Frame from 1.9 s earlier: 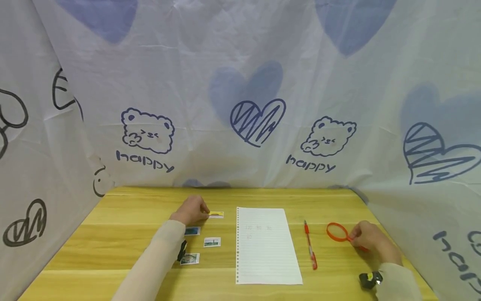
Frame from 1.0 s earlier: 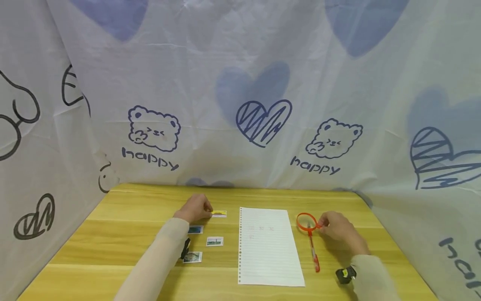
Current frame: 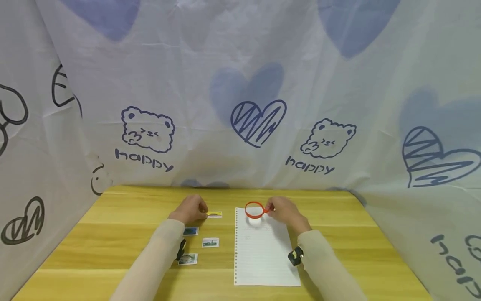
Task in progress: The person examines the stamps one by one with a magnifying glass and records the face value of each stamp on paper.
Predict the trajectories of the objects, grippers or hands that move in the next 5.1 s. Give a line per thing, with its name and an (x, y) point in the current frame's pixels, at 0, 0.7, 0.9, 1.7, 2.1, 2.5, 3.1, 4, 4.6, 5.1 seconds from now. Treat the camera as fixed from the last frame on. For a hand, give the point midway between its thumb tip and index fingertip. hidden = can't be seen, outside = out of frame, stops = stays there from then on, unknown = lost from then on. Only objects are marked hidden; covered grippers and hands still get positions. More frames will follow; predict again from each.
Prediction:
red magnifying glass: (262, 211) (244, 211) (240, 211) (232, 210) (230, 211) (230, 212) (229, 214) (229, 215) (228, 215) (237, 212)
right hand: (265, 209) (247, 208) (244, 209) (237, 208) (235, 209) (234, 210) (234, 211) (234, 212) (233, 211) (241, 211)

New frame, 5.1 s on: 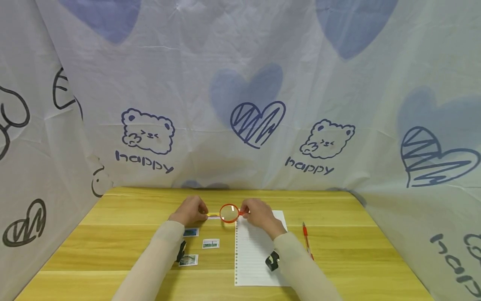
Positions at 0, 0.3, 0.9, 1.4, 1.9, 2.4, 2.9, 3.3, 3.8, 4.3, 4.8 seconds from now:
red magnifying glass: (238, 213) (249, 212) (274, 214) (290, 217) (305, 219) (319, 220) (328, 225) (331, 227) (335, 230) (338, 233) (342, 234)
right hand: (241, 211) (253, 211) (277, 213) (292, 216) (305, 218) (318, 220) (327, 225) (330, 227) (334, 229) (337, 230) (340, 232)

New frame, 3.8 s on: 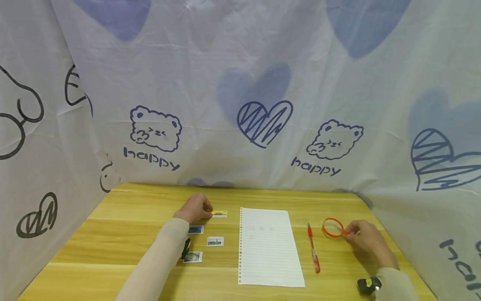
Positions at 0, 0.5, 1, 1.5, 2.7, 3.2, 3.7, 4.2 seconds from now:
red magnifying glass: (341, 232) (344, 235) (349, 236) (350, 238) stops
left hand: (213, 210) (213, 210) (213, 210) (213, 210) (213, 210) (213, 210) (213, 210) (224, 205)
right hand: (340, 231) (343, 233) (346, 234) (349, 235) (349, 231) (341, 224) (329, 221) (315, 222)

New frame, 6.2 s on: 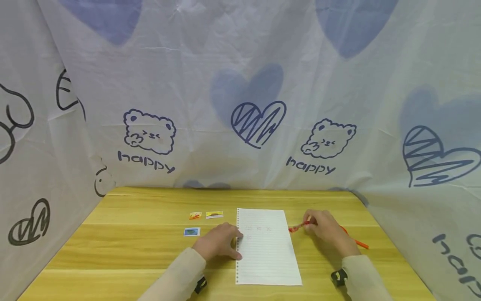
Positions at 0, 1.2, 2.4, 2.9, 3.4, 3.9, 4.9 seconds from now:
red pen: (302, 225) (287, 214) (277, 219) stops
right hand: (300, 221) (274, 220) (258, 225) stops

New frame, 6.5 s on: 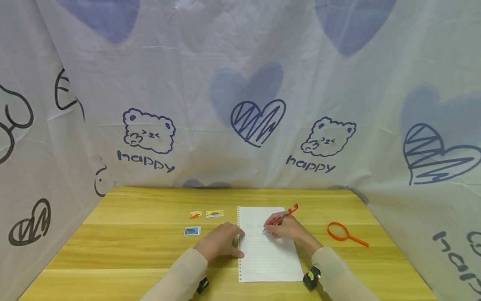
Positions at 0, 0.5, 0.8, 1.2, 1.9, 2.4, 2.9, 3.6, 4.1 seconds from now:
red pen: (281, 217) (284, 218) (288, 222) (290, 228) (309, 236) (313, 238) stops
right hand: (263, 223) (273, 217) (279, 215) (286, 215) (298, 218) (303, 219) stops

